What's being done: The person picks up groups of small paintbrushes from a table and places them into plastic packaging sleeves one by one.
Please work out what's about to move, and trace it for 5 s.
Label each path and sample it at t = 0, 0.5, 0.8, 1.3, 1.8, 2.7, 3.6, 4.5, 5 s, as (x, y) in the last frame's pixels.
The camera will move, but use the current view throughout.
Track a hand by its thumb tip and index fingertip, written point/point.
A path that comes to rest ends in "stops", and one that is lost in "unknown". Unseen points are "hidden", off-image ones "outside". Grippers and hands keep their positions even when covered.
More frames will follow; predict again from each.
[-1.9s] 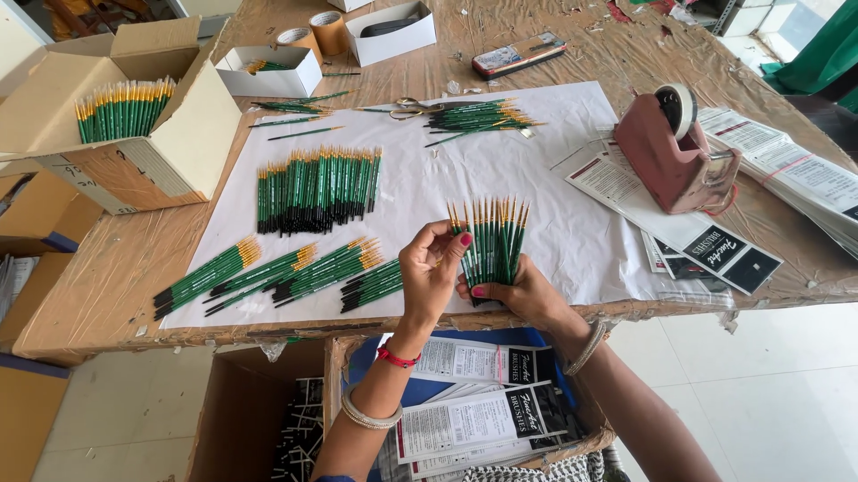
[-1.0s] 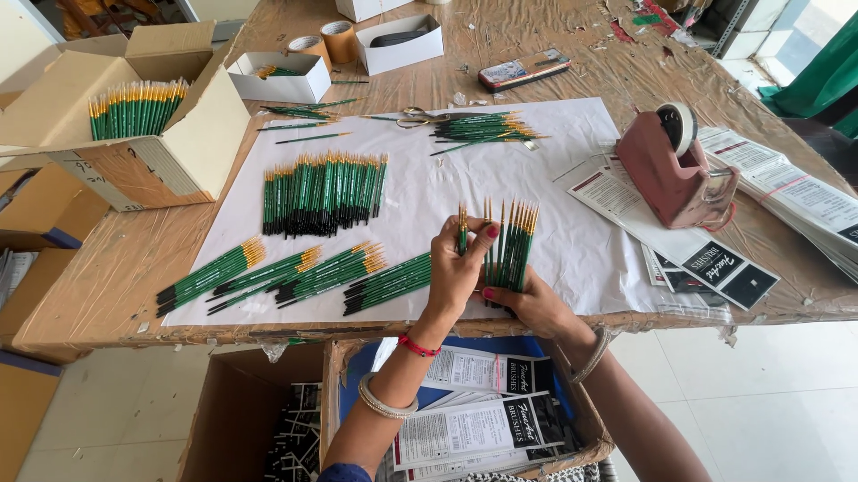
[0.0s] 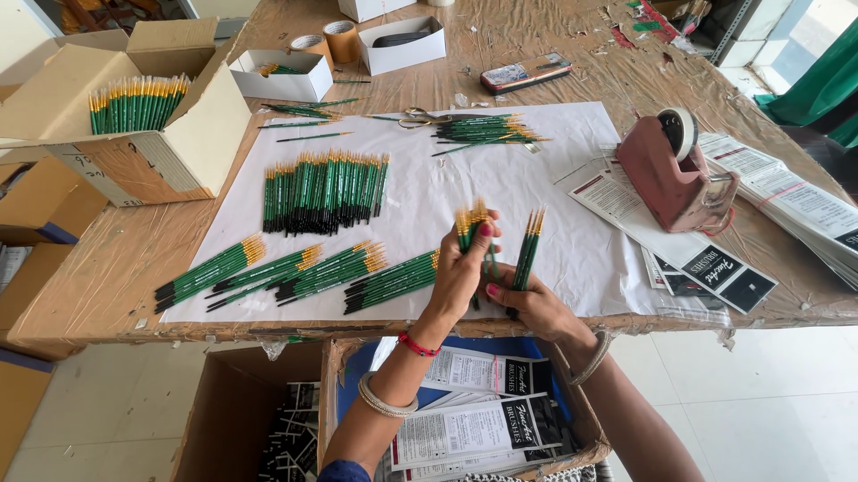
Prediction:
bunch of green paintbrushes: (472, 246) (523, 265) (518, 275) (506, 267) stops
small bunch of green paintbrushes: (527, 257) (624, 263) (529, 195) (399, 166) (372, 174) hidden hidden hidden hidden
bunch of green paintbrushes: hidden hidden hidden hidden hidden (449, 260) (424, 258) stops
left hand: (488, 225)/(499, 219) (538, 274)/(506, 273) (539, 294)/(505, 272) (294, 281)/(305, 293) (284, 266)/(299, 282) (326, 270)/(339, 270) (446, 291)/(449, 275) (442, 293)/(450, 270) (439, 288)/(444, 272)
right hand: (493, 288)/(480, 271) (606, 269)/(579, 249) (524, 223)/(513, 230) (398, 184)/(414, 193) (368, 182)/(385, 180) (424, 287)/(409, 286) (423, 298)/(427, 265) (420, 301)/(417, 282) (416, 301)/(412, 280)

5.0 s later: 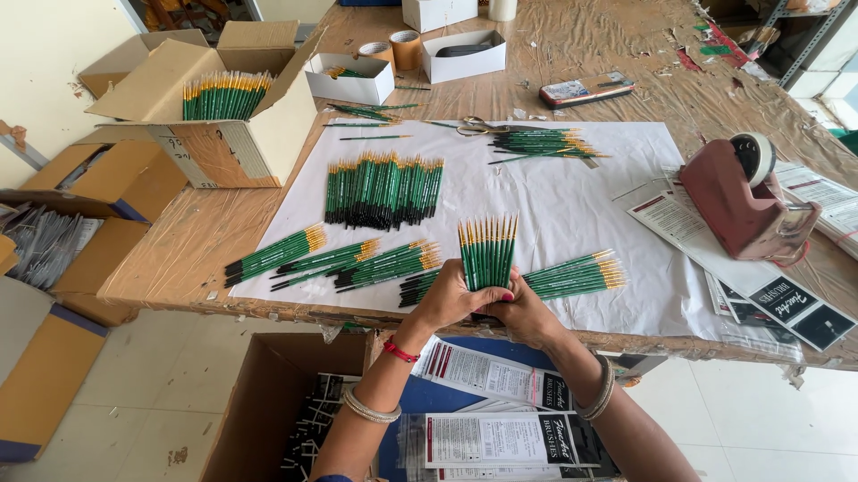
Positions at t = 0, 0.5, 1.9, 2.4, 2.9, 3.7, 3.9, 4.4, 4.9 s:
bunch of green paintbrushes: (487, 260) (490, 263) (505, 261) (505, 261) (502, 265) (495, 266) stops
left hand: (509, 292)/(514, 277) (493, 269)/(496, 248) (417, 325)/(408, 259) unknown
right hand: (477, 303)/(475, 283) (475, 304)/(468, 305) (483, 293)/(472, 284) (484, 297)/(470, 287) stops

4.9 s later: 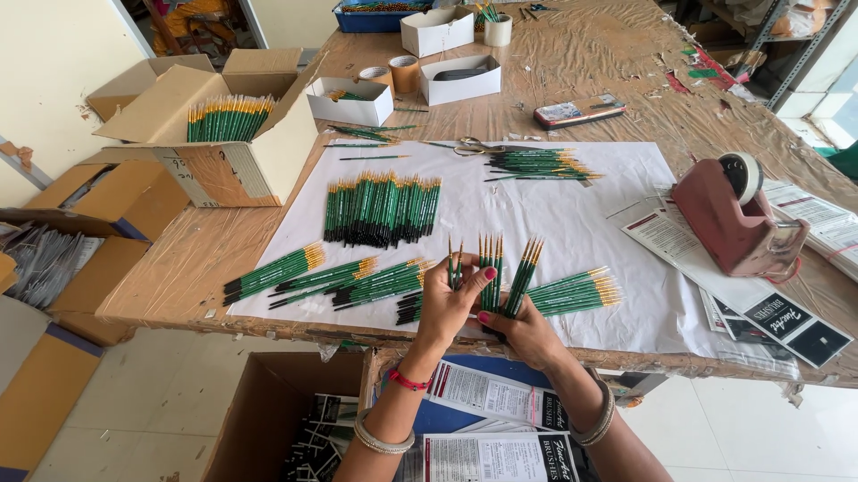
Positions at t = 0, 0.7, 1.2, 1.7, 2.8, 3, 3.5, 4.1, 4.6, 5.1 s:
bunch of green paintbrushes: (493, 284) (490, 283) (491, 276) (465, 275) (490, 335) (566, 362) (744, 282) (594, 431) (552, 420) (698, 446)
single green paintbrush: hidden hidden hidden (517, 292) (457, 222) stops
stack of printed plastic sleeves: (491, 395) (491, 395) (491, 395) (491, 395) (491, 395) (491, 395) (491, 395) (505, 409) (506, 427) (564, 420)
left hand: (480, 267)/(482, 265) (478, 255)/(480, 256) (496, 256)/(499, 256) (489, 268)/(490, 277) (515, 318)/(524, 354) (570, 359)/(596, 383) outside (459, 431)/(452, 410) (496, 441)/(504, 388) (501, 425)/(491, 401)
right hand: (481, 317)/(471, 307) (482, 318)/(473, 310) (486, 319)/(475, 307) (482, 320)/(466, 301) (555, 413)/(525, 393) (567, 442)/(544, 411) (740, 245)/(740, 285) (572, 415)/(581, 426) (551, 435)/(570, 443) (673, 438)/(682, 443)

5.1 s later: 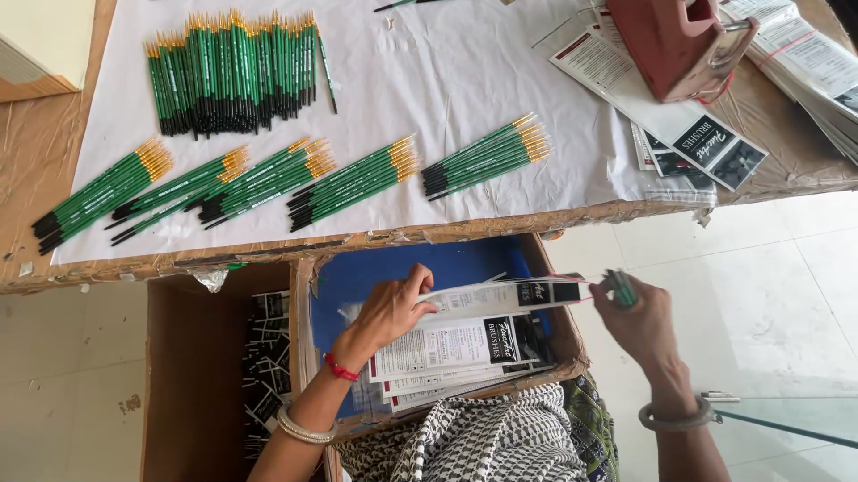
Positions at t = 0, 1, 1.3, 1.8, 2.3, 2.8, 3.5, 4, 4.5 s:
bunch of green paintbrushes: (621, 289) (557, 338) (496, 334) (564, 326) (653, 318) (493, 298) hidden hidden hidden
stack of printed plastic sleeves: (493, 296) outside (377, 455) (462, 448) (427, 470) hidden hidden (419, 474) (433, 364)
printed plastic sleeve: hidden hidden hidden hidden hidden hidden (448, 359) (453, 434) (453, 434)
left hand: (435, 308)/(421, 288) (408, 370)/(367, 272) (430, 316)/(361, 282) (499, 360)/(496, 320) (475, 345)/(483, 313) (465, 336)/(462, 330) (381, 333)/(385, 303) (485, 379)/(475, 332) (466, 372)/(462, 362)
right hand: (599, 286)/(606, 289) (511, 350)/(513, 343) (462, 353)/(483, 355) (516, 309)/(513, 305) (609, 306)/(568, 302) (542, 287)/(512, 271) (502, 335)/(497, 318) (487, 320)/(479, 332) (482, 211)/(470, 167)

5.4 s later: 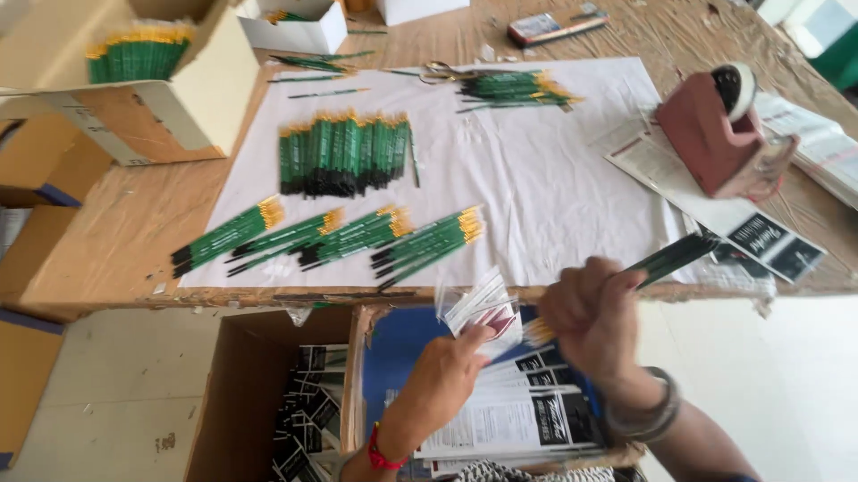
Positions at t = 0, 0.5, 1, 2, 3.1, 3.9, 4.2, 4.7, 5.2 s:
bunch of green paintbrushes: (630, 278) (495, 327) hidden hidden hidden hidden hidden hidden hidden
bunch of green paintbrushes: (428, 245) (428, 245) (428, 245) (428, 245) (613, 300) hidden hidden hidden hidden
stack of printed plastic sleeves: (483, 316) (478, 313) (420, 292) (443, 365) (451, 331) (457, 314) (417, 308) (460, 339) (429, 347)
printed plastic sleeve: hidden hidden (473, 335) (485, 410) (485, 410) (485, 410) (485, 410) hidden hidden
printed plastic sleeve: hidden hidden hidden hidden hidden (495, 354) (485, 350) (491, 433) (491, 433)
left hand: (486, 363)/(489, 334) (486, 355)/(477, 348) (437, 353)/(432, 331) (464, 423)/(461, 404) (464, 378)/(465, 352) (479, 368)/(463, 364) (432, 367)/(421, 343) (473, 381)/(469, 342) (444, 389)/(441, 374)
right hand: (635, 279)/(601, 309) (549, 298)/(505, 278) (505, 364)/(502, 346) (455, 317)/(448, 312) (614, 293)/(578, 319) (488, 383)/(501, 343) (508, 385)/(509, 358) (487, 333)/(473, 334) (421, 304)/(418, 303)

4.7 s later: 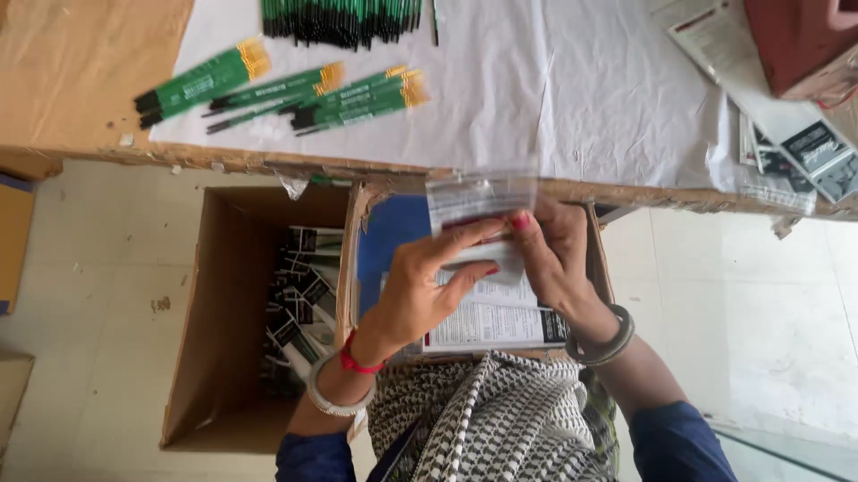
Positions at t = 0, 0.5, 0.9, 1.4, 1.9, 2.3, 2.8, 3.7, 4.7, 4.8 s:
bunch of green paintbrushes: (358, 102) (358, 102) (362, 103) (375, 124) (628, 35) (602, 228) (492, 217) hidden hidden hidden
stack of printed plastic sleeves: (483, 225) (442, 235) (432, 238) (430, 235) (438, 222) (499, 197) (474, 204) (435, 193) (397, 226) (399, 227)
left hand: (491, 271)/(495, 226) (455, 280)/(453, 265) (447, 283)/(446, 267) (443, 277)/(443, 259) (456, 271)/(453, 244) (502, 251)/(508, 229) (484, 247)/(473, 239) (461, 237)/(461, 187) (422, 275)/(421, 257) (423, 275)/(423, 259)
right hand: (515, 220)/(495, 223) (442, 180)/(436, 182) (376, 131)/(384, 84) (380, 133)/(380, 119) (574, 35)/(576, 60) (607, 207)/(569, 216) (576, 210)/(549, 199) (495, 260)/(488, 205) (284, 114)/(295, 75) (276, 113)/(284, 86)

